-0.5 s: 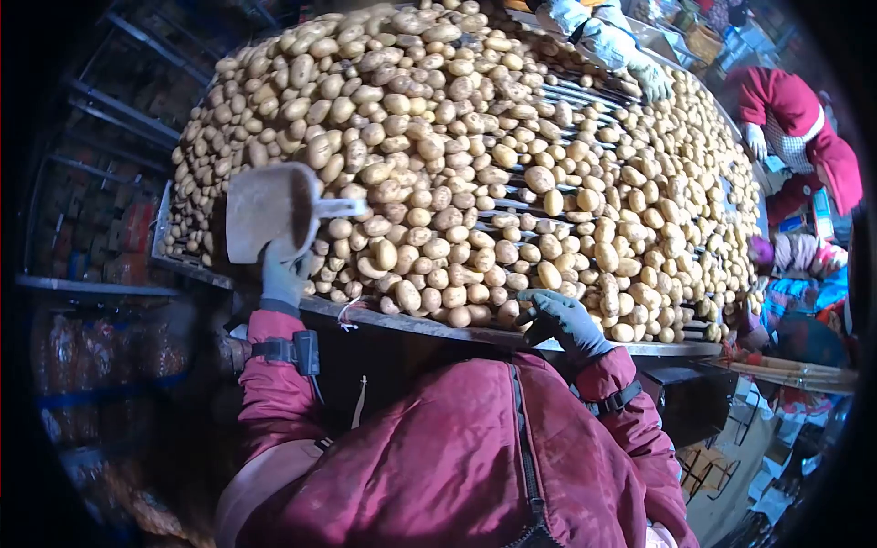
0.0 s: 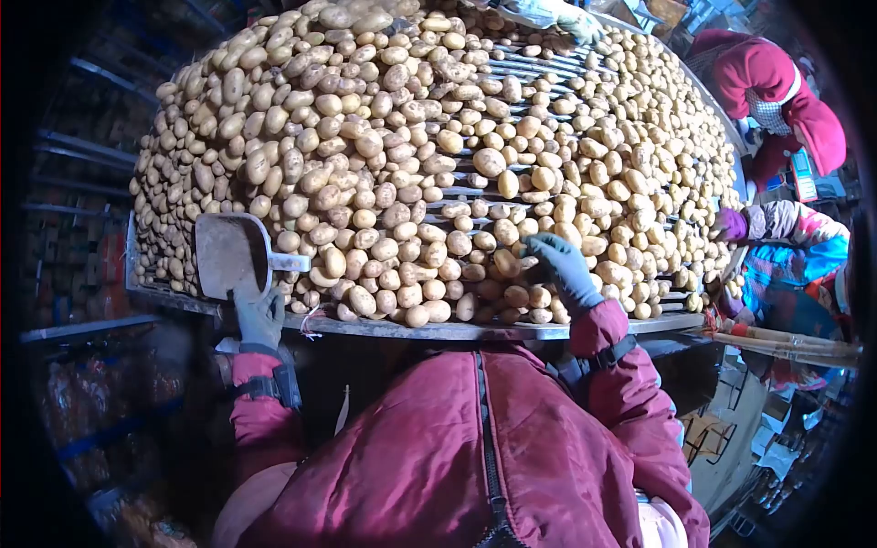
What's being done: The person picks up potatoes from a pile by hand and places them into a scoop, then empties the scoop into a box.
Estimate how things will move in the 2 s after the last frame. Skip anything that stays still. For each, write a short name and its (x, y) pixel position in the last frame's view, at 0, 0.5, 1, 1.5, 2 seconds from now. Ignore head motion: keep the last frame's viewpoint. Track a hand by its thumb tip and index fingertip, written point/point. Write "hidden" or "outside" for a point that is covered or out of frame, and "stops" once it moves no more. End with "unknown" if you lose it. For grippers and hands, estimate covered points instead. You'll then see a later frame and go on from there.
large round potato: (489, 162) (489, 162) (526, 200) (646, 354) (627, 388)
left hand: (235, 287)/(263, 280) (463, 193)/(461, 179) (543, 207)/(531, 193) (574, 225)/(580, 203) (572, 220)/(577, 202)
right hand: (533, 243)/(524, 241) (531, 264)/(520, 258) (631, 235)/(616, 226) (684, 339)/(665, 331) (663, 463)/(659, 459)

